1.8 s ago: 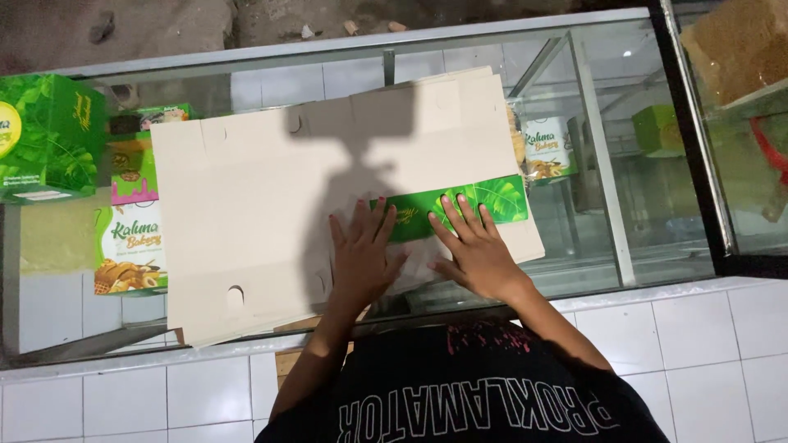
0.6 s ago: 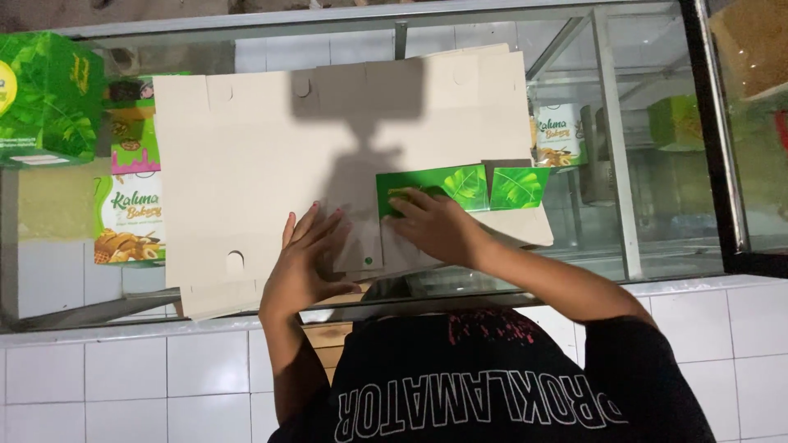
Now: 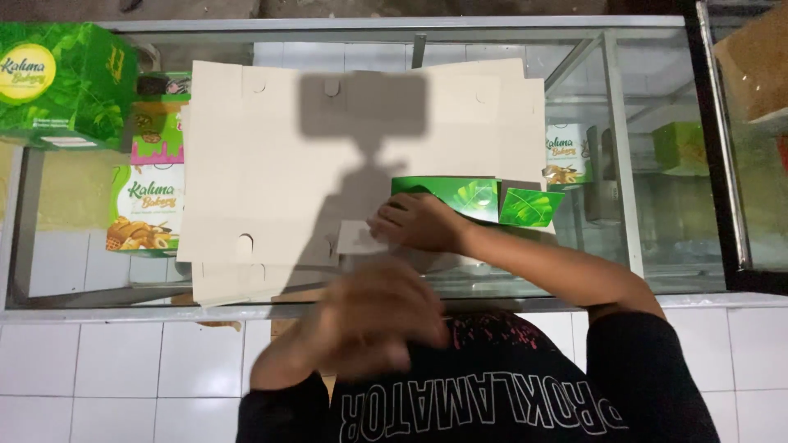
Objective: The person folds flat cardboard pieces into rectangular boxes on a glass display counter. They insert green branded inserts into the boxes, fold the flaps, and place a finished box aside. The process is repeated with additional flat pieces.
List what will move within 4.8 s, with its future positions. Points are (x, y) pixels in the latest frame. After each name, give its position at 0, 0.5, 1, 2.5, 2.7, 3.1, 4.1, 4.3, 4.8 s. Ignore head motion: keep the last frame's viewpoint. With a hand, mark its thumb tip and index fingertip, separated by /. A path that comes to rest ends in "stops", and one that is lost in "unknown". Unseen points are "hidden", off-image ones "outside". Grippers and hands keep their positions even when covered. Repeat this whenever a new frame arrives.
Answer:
green-printed cardboard box blank: (367, 170) (401, 165) (422, 171) (432, 171) (436, 167) (442, 161) (446, 168) (452, 166) (466, 161)
left hand: (410, 350)/(431, 327) (424, 281)/(426, 237) (414, 274)/(409, 219) (364, 271)/(361, 248) (389, 246)/(378, 243) (385, 232)/(368, 212) (406, 252)/(412, 219) (408, 250)/(416, 218) (350, 316)/(376, 242)
right hand: (391, 235)/(376, 221) (420, 202)/(429, 158) (440, 216)/(428, 197) (456, 234)/(466, 232) (455, 224)/(469, 217) (451, 221)/(451, 206) (420, 239)/(436, 213) (420, 239)/(434, 212) (409, 266)/(394, 226)

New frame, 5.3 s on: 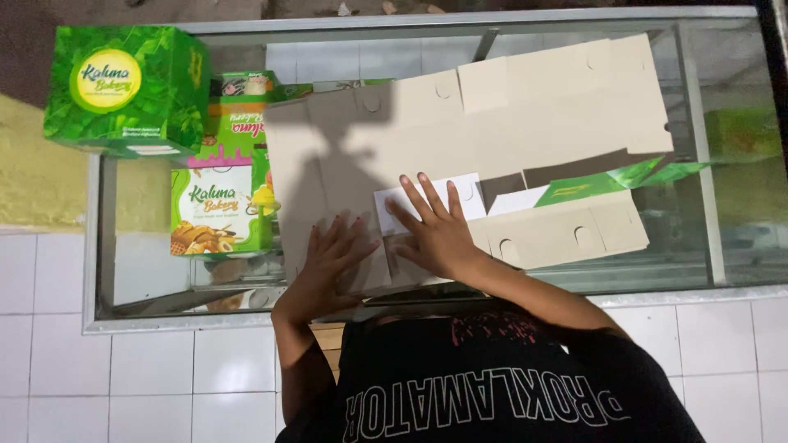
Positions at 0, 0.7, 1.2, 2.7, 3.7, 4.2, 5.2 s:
green-printed cardboard box blank: (474, 154) (472, 155) (484, 153) (474, 157) (447, 202) (437, 130) (378, 175)
left hand: (365, 305)/(379, 244) (348, 279)/(344, 222) (341, 237)/(337, 205) (385, 240)/(371, 209) (398, 231)/(403, 213) (400, 167)/(405, 161) (398, 258)/(410, 240)
right hand: (395, 255)/(390, 205) (406, 265)/(391, 250) (398, 268)/(376, 231) (412, 253)/(395, 225) (658, 271)/(607, 269) (578, 212)/(575, 212) (551, 176)/(580, 125)

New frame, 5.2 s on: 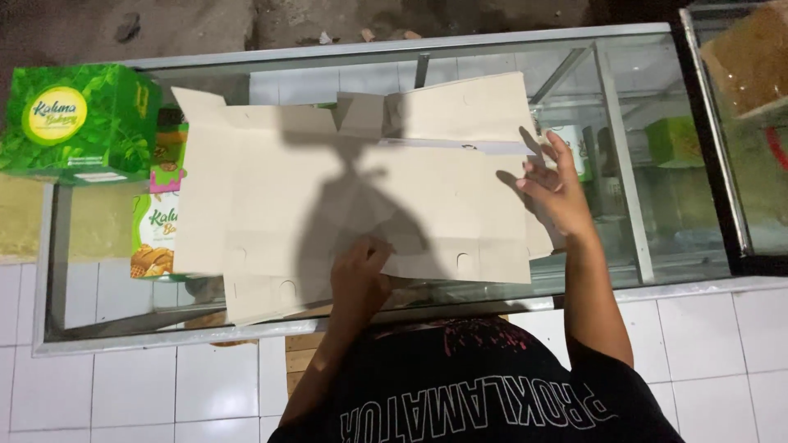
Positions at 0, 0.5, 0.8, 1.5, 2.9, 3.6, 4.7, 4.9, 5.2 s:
left hand: (378, 271)/(389, 252) (403, 252)/(408, 227) (399, 260)/(405, 230) (401, 256)/(409, 235) (398, 264)/(407, 239) (391, 250)/(383, 213) (434, 273)/(423, 231) (435, 282)/(424, 230) (426, 280)/(419, 228)
right hand: (521, 184)/(544, 136) (516, 183)/(511, 147) (521, 249)/(508, 208) (515, 245)/(506, 213) (479, 235)/(466, 197) (484, 230)/(491, 229) (440, 241)/(444, 223) (437, 250)/(440, 222) (432, 240)/(434, 215)

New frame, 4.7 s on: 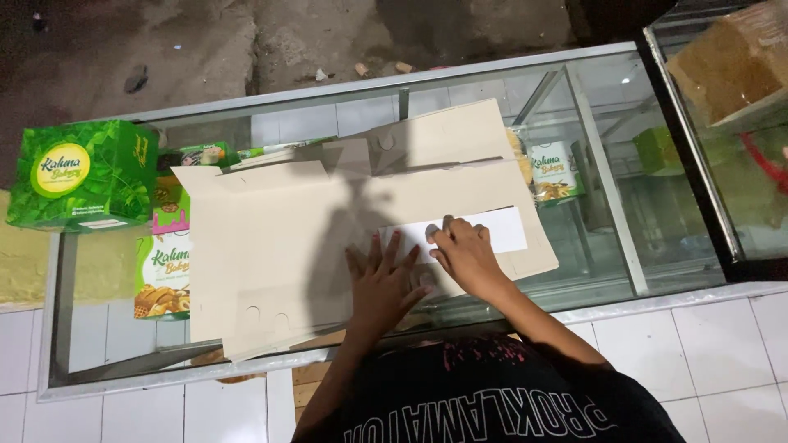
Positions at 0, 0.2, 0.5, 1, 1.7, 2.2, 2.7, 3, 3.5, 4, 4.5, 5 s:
green-printed cardboard box blank: (357, 215) (356, 215) (356, 210) (351, 213) (353, 208) (403, 197) (405, 202) (408, 202) (405, 200) (404, 197) (404, 193) (419, 199)
left hand: (429, 288)/(416, 248) (430, 298)/(417, 247) (422, 296)/(411, 246) (366, 309)/(364, 272) (345, 261)/(352, 250) (408, 279)/(416, 266) (409, 281)/(410, 258) (395, 316)/(391, 259) (376, 301)/(366, 264) (272, 290)/(267, 282) (267, 274)/(270, 246) (276, 287)/(235, 262)
right hand: (433, 257)/(435, 239) (430, 266)/(430, 238) (425, 256)/(425, 232) (405, 260)/(400, 227) (421, 235)/(397, 212) (474, 242)/(454, 212) (438, 264)/(423, 248) (432, 247)/(438, 210) (433, 244)/(419, 229) (426, 261)/(413, 239) (413, 274)/(398, 233) (429, 259)/(430, 250)

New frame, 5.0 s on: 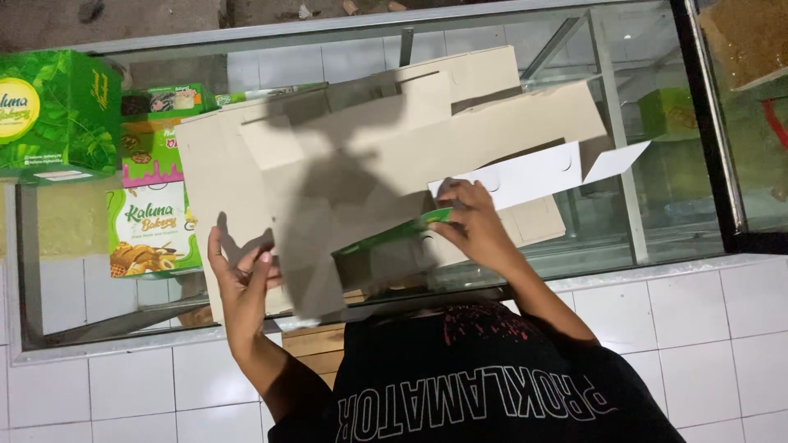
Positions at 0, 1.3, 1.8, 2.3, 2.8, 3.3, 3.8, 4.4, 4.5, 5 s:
green-printed cardboard box blank: (425, 166) (451, 151) (449, 154) (458, 159) (467, 162) (468, 169) (470, 167) (472, 160) (473, 160) (470, 149)
left hand: (269, 257)/(223, 228) (402, 246)/(392, 207) (308, 255)/(299, 232) (333, 270)/(343, 255) (344, 266)/(346, 251) (349, 255)/(329, 226) (353, 251)/(343, 230) (356, 241)/(325, 210) (357, 239)/(329, 212) (364, 251)/(347, 247)
right hand: (433, 231)/(434, 222) (429, 224)/(414, 200) (401, 243)/(376, 221) (392, 263)/(376, 233) (382, 263)/(379, 240) (376, 250)/(386, 233) (383, 254)/(371, 239) (386, 247)/(366, 232) (387, 245)/(366, 230) (397, 248)/(374, 204)

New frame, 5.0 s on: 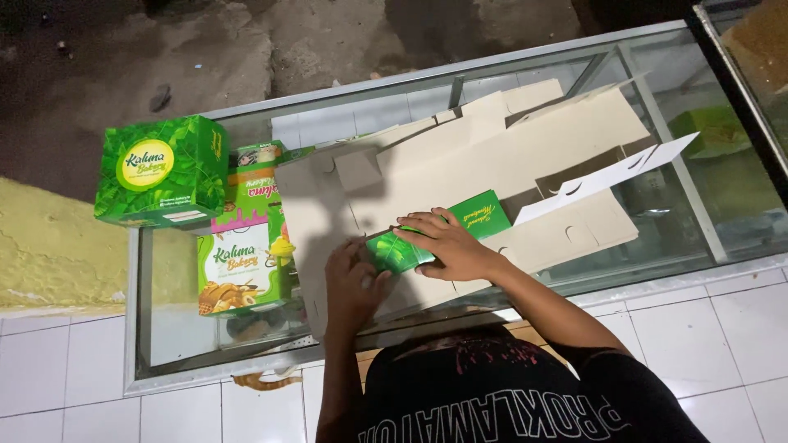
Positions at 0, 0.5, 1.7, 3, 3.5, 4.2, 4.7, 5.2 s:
green-printed cardboard box blank: (480, 172) (469, 177) (458, 181) (441, 200) (432, 198) (454, 198) (431, 175) (457, 177)
left hand: (388, 276)/(371, 273) (408, 310)/(391, 309) (378, 271)/(367, 268) (417, 337)/(422, 330) (430, 328)/(435, 313) (414, 336)/(418, 323) (418, 325)/(426, 295) (410, 297)/(401, 298)
right hand: (420, 271)/(394, 231) (439, 289)/(395, 251) (453, 309)/(445, 302) (472, 287)/(478, 289) (495, 282)/(495, 283) (579, 139)/(527, 135) (531, 99)/(511, 91) (497, 221)/(528, 175)

